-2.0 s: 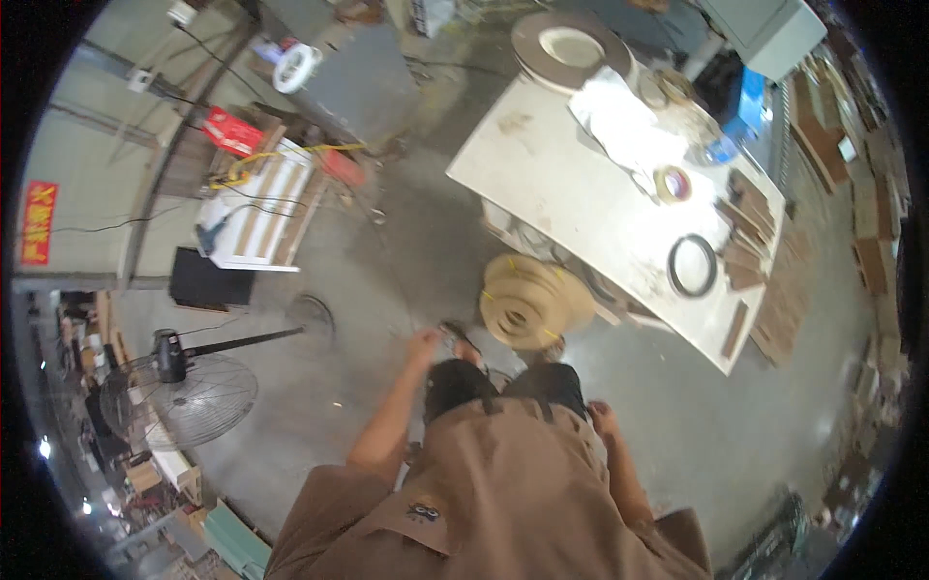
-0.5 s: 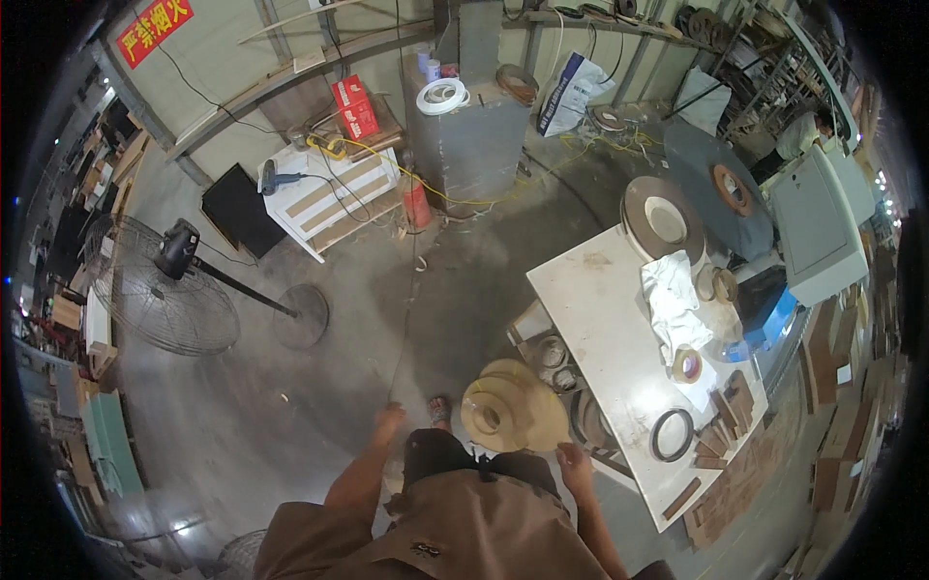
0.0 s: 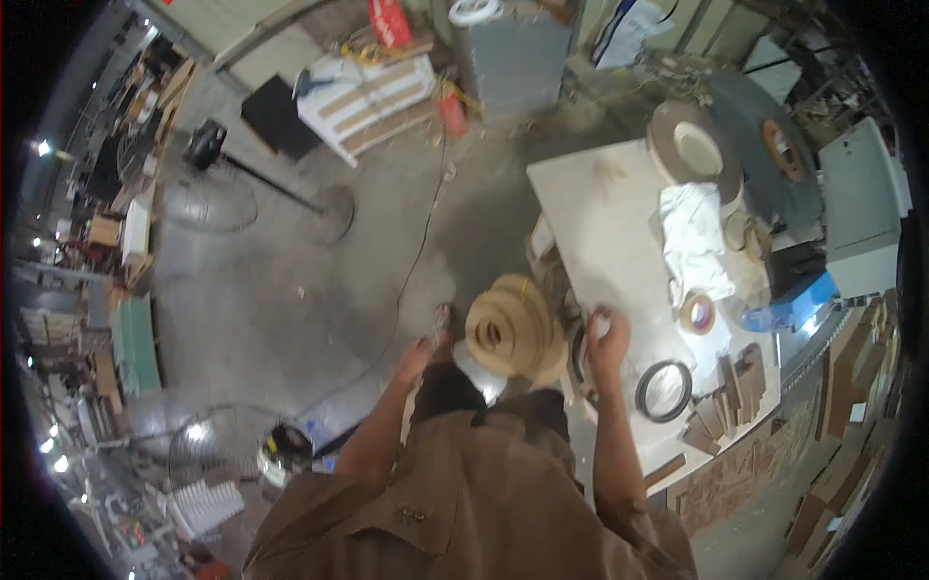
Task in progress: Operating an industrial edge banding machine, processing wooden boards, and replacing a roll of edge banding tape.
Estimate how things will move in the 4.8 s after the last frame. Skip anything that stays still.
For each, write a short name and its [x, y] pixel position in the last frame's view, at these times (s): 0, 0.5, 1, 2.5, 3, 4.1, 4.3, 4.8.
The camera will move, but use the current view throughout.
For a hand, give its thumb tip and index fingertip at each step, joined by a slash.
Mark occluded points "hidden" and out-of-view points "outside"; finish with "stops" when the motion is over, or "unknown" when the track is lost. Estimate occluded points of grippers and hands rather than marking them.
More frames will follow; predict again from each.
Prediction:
small tan edge banding roll: [492, 335] [492, 335] [492, 335] [502, 344] [501, 331] [468, 342] [488, 335] [480, 334]
left hand: [440, 339]/[437, 341] [456, 358]/[459, 363] [492, 356]/[495, 367] [515, 330]/[520, 339] [521, 330]/[514, 326] [459, 343]/[463, 349] [487, 335]/[493, 343] [496, 341]/[494, 345]
right hand: [600, 322]/[605, 316] [604, 309]/[613, 306] [618, 315]/[629, 313] [536, 387]/[531, 383] [530, 378]/[524, 376] [619, 348]/[629, 337] [652, 333]/[673, 317] [661, 335]/[678, 330]

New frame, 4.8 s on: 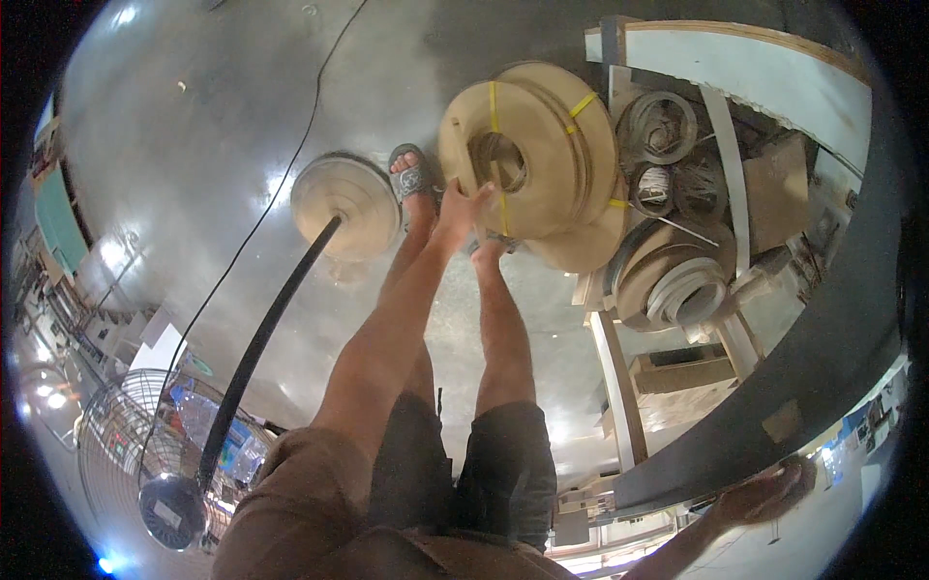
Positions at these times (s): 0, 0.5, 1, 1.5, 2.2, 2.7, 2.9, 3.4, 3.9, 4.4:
stack of large tan edge banding rolls: [525, 162] [525, 162] [525, 162] [495, 136] [514, 125] [464, 123] [442, 128] [407, 113] [393, 107] [386, 118]
small tan edge banding roll: [459, 162] [456, 158] [445, 161] [444, 149] [456, 145] hidden hidden hidden hidden [420, 158]
utility knife: hidden [620, 232] [603, 209] hidden hidden hidden hidden hidden hidden hidden
left hand: [487, 181]/[481, 181] [478, 195]/[463, 182] [471, 195]/[452, 181] [477, 189]/[458, 171] [485, 178]/[468, 165] [400, 134]/[432, 140] [383, 136]/[420, 140] [382, 138]/[420, 139] [403, 157]/[433, 156] [421, 166]/[437, 167]
right hand: [785, 482]/[798, 468] [594, 238]/[628, 233] [597, 213]/[607, 210] [591, 221]/[603, 214] [524, 219]/[545, 208] [488, 184]/[483, 179] [477, 170]/[468, 176] [469, 158]/[465, 160] [486, 160]/[461, 165] [489, 171]/[466, 172]

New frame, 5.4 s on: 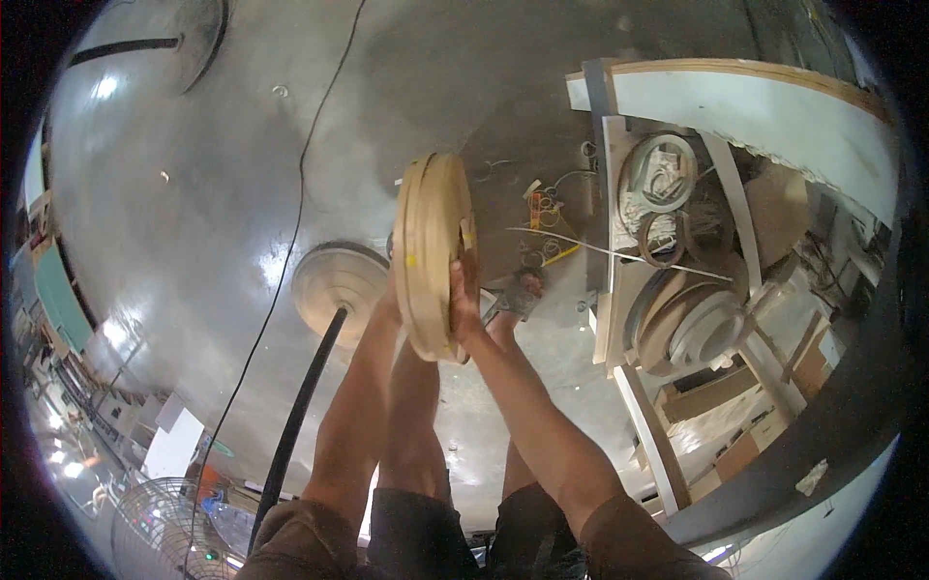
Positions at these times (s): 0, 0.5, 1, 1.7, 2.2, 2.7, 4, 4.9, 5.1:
stack of large tan edge banding rolls: [434, 255] [411, 363] [278, 465] [70, 312] hidden hidden hidden hidden hidden
left hand: [391, 238]/[431, 235] [340, 347]/[400, 336] [156, 479]/[275, 472] unknown
right hand: [451, 262]/[459, 240] [432, 418]/[424, 375] [344, 493]/[347, 407] unknown

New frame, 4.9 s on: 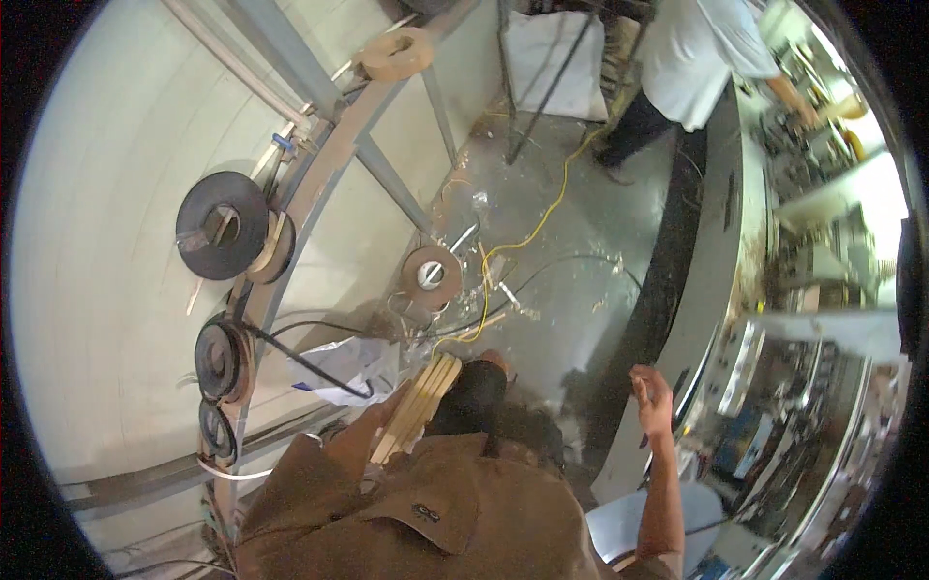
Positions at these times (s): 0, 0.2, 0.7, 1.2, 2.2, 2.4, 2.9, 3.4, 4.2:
stack of large tan edge banding rolls: hidden hidden hidden hidden hidden hidden [472, 155] [469, 160] [493, 181]
right hand: [637, 379]/[637, 372] [660, 323]/[659, 313] [655, 260]/[655, 259] [606, 105]/[602, 105] [535, 93]/[533, 94] [533, 114]/[530, 116] [461, 190]/[470, 190] [452, 175]/[469, 166] [526, 185]/[527, 194]

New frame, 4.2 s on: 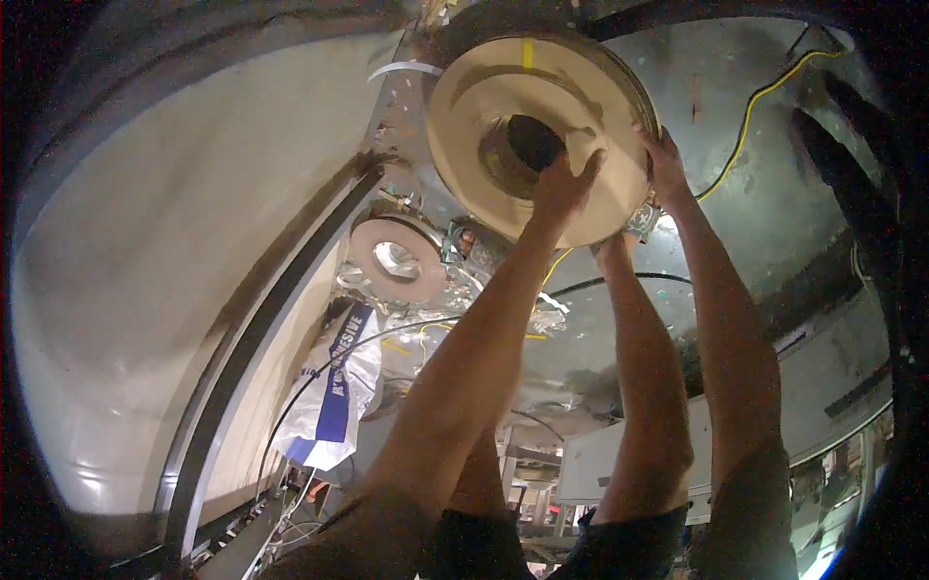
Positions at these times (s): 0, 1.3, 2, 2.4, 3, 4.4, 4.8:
stack of large tan edge banding rolls: [540, 141] [487, 114] [484, 114] [490, 126] [490, 126] hidden hidden
small tan edge banding roll: [537, 145] [486, 117] [485, 115] [490, 126] [490, 126] hidden hidden
left hand: [600, 155]/[571, 153] [455, 158]/[440, 144] [436, 159]/[434, 154] [457, 236]/[425, 223] [485, 492]/[490, 478] [469, 548]/[471, 538] [456, 549]/[460, 542]
right hand: [637, 124]/[631, 124] [574, 80]/[601, 67] [587, 118]/[632, 126] [617, 223]/[643, 208] [737, 338]/[751, 316] [398, 442]/[402, 431] [388, 447]/[388, 440]

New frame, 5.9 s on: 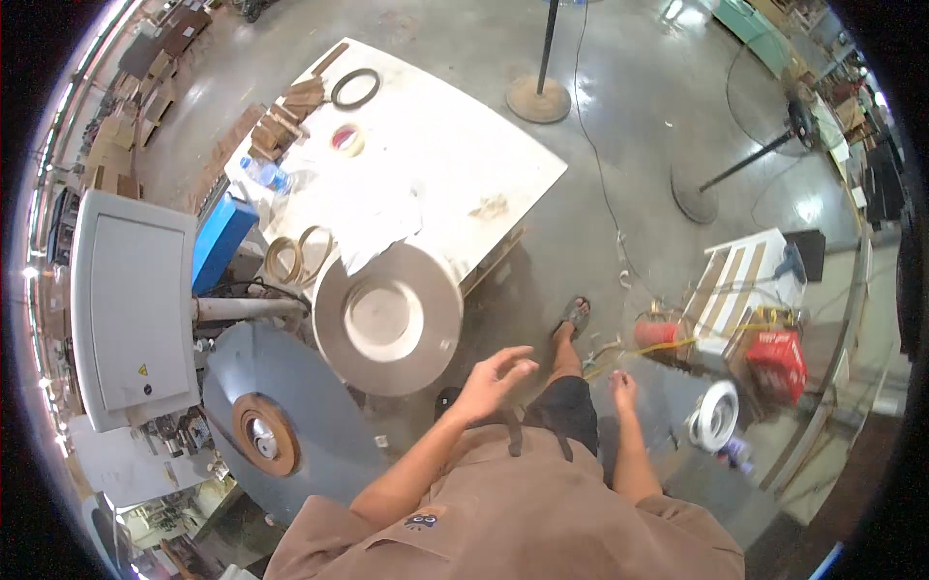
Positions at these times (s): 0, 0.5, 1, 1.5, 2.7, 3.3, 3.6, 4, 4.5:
white work table: [399, 167] [399, 167] [399, 167] [399, 167] [357, 169] stops
left hand: [527, 367]/[530, 352] [469, 249]/[489, 270] [482, 251]/[486, 271] [483, 256]/[492, 274] [455, 143]/[459, 149] [462, 135]/[470, 144] [464, 131]/[473, 141] [465, 131]/[470, 139] [471, 133]/[479, 142]
right hand: [614, 370]/[612, 373] [653, 208]/[648, 212] [673, 174]/[672, 181] [580, 76]/[583, 82] [362, 77]/[369, 84] [368, 73]/[373, 81] [366, 71]/[370, 78] [362, 69]/[365, 76] [364, 63]/[368, 69]

